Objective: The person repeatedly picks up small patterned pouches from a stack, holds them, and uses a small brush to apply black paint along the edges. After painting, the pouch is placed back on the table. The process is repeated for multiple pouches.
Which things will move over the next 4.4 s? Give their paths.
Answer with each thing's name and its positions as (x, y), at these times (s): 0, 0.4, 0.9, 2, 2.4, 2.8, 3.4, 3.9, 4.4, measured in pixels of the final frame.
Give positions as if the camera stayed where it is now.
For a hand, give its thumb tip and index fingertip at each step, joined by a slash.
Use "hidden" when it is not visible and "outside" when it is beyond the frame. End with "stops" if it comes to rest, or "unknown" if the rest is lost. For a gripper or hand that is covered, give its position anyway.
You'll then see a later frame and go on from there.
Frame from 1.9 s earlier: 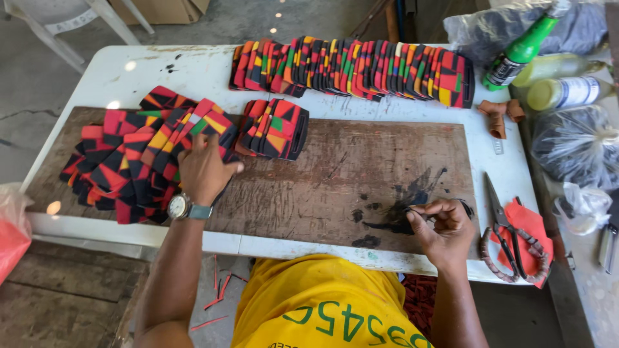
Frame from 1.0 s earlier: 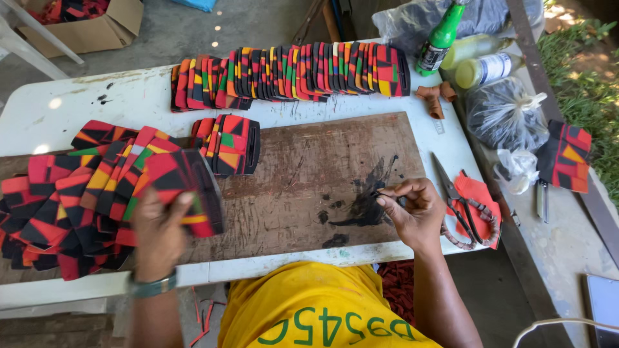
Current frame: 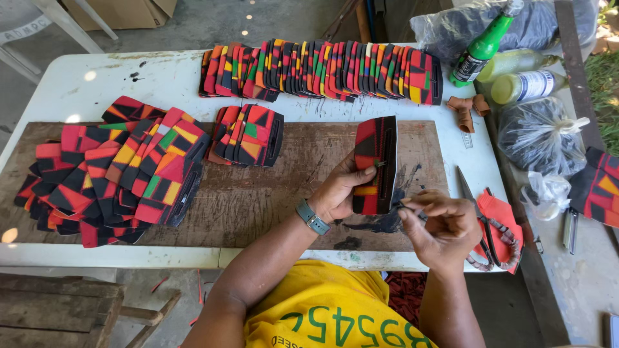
small black paint brush: (399, 205) (420, 194) (434, 193) (395, 192) (408, 162) (410, 189) (401, 194) (392, 196) (398, 187)
red and black patterned pouch: (375, 165) (375, 166) (351, 149) (376, 177) (373, 192) (343, 166) (354, 165) (368, 163) (375, 178)
left hand: (372, 171)/(380, 150) (371, 169)/(377, 151) (348, 155)/(354, 142) (371, 182)/(380, 159) (368, 198)/(382, 175) (342, 173)/(346, 156) (352, 171)/(358, 156) (366, 169)/(374, 152) (371, 181)/(380, 158)
right hand: (405, 214)/(432, 209) (425, 201)/(455, 197) (440, 201)/(468, 195) (398, 199)/(427, 199) (411, 168)/(442, 167) (402, 194)/(407, 181) (400, 199)/(401, 186) (393, 203)/(421, 202) (400, 194)/(430, 197)

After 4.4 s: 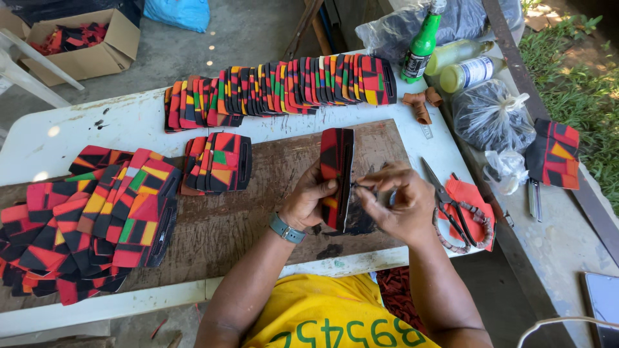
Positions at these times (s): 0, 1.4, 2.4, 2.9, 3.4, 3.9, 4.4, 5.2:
small black paint brush: (355, 185) (369, 180) (362, 181) (377, 147) (368, 157) (344, 205) (353, 170) (360, 216)
red and black patterned pouch: (337, 179) (332, 167) (344, 180) (345, 193) (343, 184) (332, 161) (333, 178) (228, 153)
left hand: (335, 182)/(340, 159) (330, 173)/(339, 158) (340, 185)/(349, 163) (340, 200)/(350, 176) (339, 189)/(350, 166) (330, 165)/(337, 149) (330, 183)/(339, 159) (230, 155)/(220, 130)
right hand: (359, 191)/(385, 188) (371, 185)/(395, 180) (365, 187)/(391, 184) (382, 155)/(410, 148) (372, 164)/(398, 158) (346, 210)/(367, 212) (357, 173)/(379, 172) (364, 217)/(370, 180)

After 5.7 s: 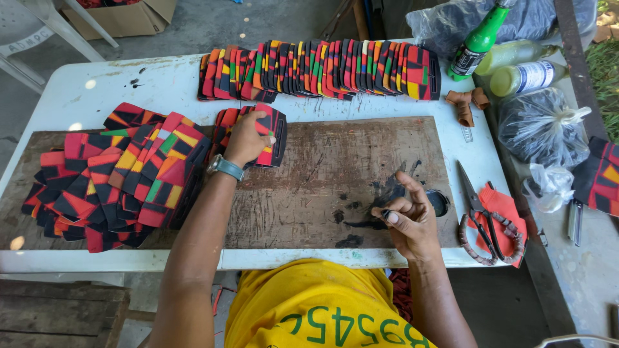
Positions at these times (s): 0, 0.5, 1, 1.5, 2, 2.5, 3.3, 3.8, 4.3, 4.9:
small black paint brush: (385, 214) (387, 211) (379, 208) (380, 206) (389, 213) (444, 192) (427, 193) (443, 182) (421, 215) (432, 195)
patterned pouch with orange corner: (167, 193) (167, 193) (167, 193) (173, 183) (193, 195) (314, 200) (304, 175) (344, 164) (408, 158) (411, 175)
patterned pouch with green and yellow patches: (181, 145) (181, 145) (181, 145) (183, 136) (202, 129) (348, 175) (362, 174) stops
small bunch of patterned pouches: hidden hidden hidden (180, 120) (200, 106) (355, 165) (328, 185) stops
left hand: (274, 140)/(264, 114) (251, 151)/(225, 121) (192, 171)/(135, 133) (183, 163)/(153, 143) (204, 165)/(171, 147) (322, 176)/(311, 166) (299, 173)/(303, 155) (344, 167)/(347, 144) (406, 158)/(411, 138) (406, 173)/(416, 149)
right hand: (391, 215)/(399, 177) (392, 212)/(402, 176) (384, 211)/(393, 177) (385, 210)/(395, 176) (393, 217)/(406, 183) (448, 199)/(473, 169) (425, 196)/(428, 176) (446, 187)/(465, 173) (428, 224)/(462, 214) (434, 201)/(465, 193)

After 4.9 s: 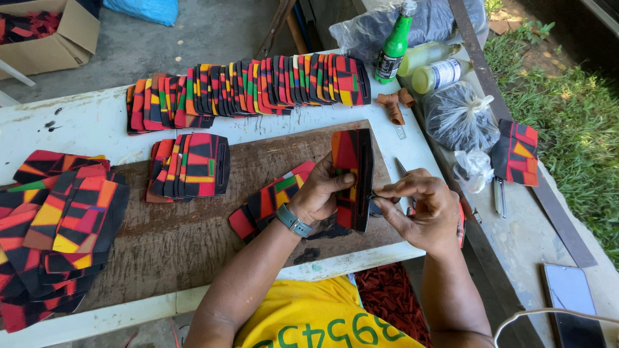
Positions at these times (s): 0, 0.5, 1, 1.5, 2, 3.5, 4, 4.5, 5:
small black paint brush: (373, 196) (380, 171) (370, 161) (353, 176) (352, 197) (401, 146) (399, 145) (391, 151) (396, 153)
patterned pouch with orange corner: (352, 180) (354, 195) (334, 162) (329, 148) (327, 147) (308, 133) (211, 145) (212, 160) (209, 165)
patterned pouch with green and yellow patches: (282, 195) (282, 195) (282, 195) (282, 195) (282, 195) (282, 195) (282, 195) (282, 195) (263, 203)
left hand: (350, 177)/(356, 153) (352, 194)/(361, 167) (335, 161)/(339, 138) (330, 147)/(334, 124) (327, 145)/(329, 124) (307, 133)/(309, 117) (213, 132)/(194, 108) (226, 157)/(210, 127) (288, 229)/(268, 174)
right hand: (377, 202)/(401, 189) (385, 176)/(411, 164) (381, 165)/(408, 152) (358, 181)/(378, 170) (357, 204)/(380, 197) (407, 151)/(435, 139) (403, 148)/(426, 141) (396, 155)/(417, 148) (400, 157)/(422, 151)

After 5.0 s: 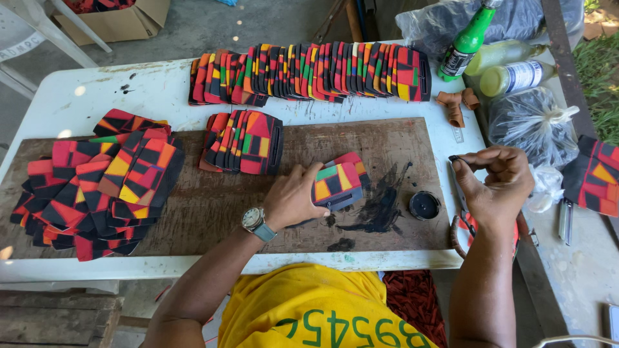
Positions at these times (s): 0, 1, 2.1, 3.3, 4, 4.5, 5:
small black paint brush: (454, 158) (391, 189) (397, 190) (415, 155) (405, 155) (398, 185) (395, 196)
patterned pouch with green and yellow patches: (331, 187) (227, 212) (359, 138) (396, 176) (393, 145) stops
small bunch of patterned pouches: (323, 191) (221, 221) stops
left hand: (326, 218)/(314, 161) (218, 238)/(203, 198) (351, 156)/(356, 133) (374, 185)/(387, 160) (378, 161)/(385, 138) stops
right hand: (458, 162)/(485, 160) (389, 197)/(389, 179) (400, 198)/(426, 188) (417, 163)/(449, 155) (410, 164)/(437, 157) (400, 192)/(428, 191) (397, 203)/(425, 205)

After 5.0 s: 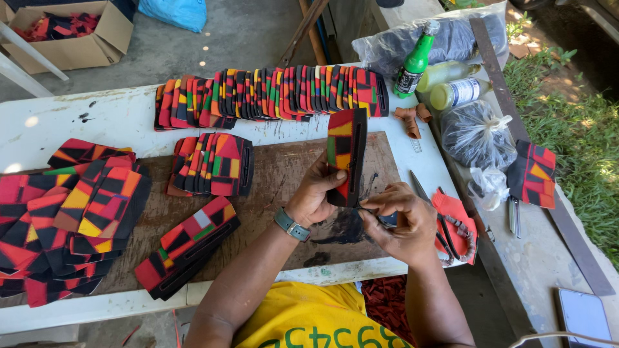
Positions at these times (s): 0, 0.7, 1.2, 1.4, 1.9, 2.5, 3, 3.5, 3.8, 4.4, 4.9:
small black paint brush: (360, 207) (370, 185) (381, 175) (388, 164) (366, 199) (367, 194) (384, 163) (392, 143) (370, 202) (347, 212) (360, 212)
patterned pouch with green and yellow patches: (346, 158) (350, 176) (353, 189) (353, 191) (347, 160) (353, 168) (355, 184) (342, 179) (254, 150) (239, 159) (239, 166)
left hand: (343, 175)/(347, 149) (344, 191)/(353, 162) (343, 203)/(355, 176) (343, 205)/(356, 179) (344, 174)/(348, 154) (348, 182)/(354, 157) (347, 197)/(358, 171) (334, 194)/(341, 156) (255, 164)/(243, 134) (244, 168)/(231, 143) (243, 187)/(217, 156)
right hand: (362, 213)/(387, 213) (371, 192)/(397, 190) (384, 180)/(412, 179) (391, 170)/(422, 165) (372, 206)/(399, 206) (369, 202)/(395, 202) (386, 170)/(414, 166) (396, 146)/(424, 138) (375, 206)/(398, 195) (351, 216)/(367, 203) (365, 216)/(379, 207)

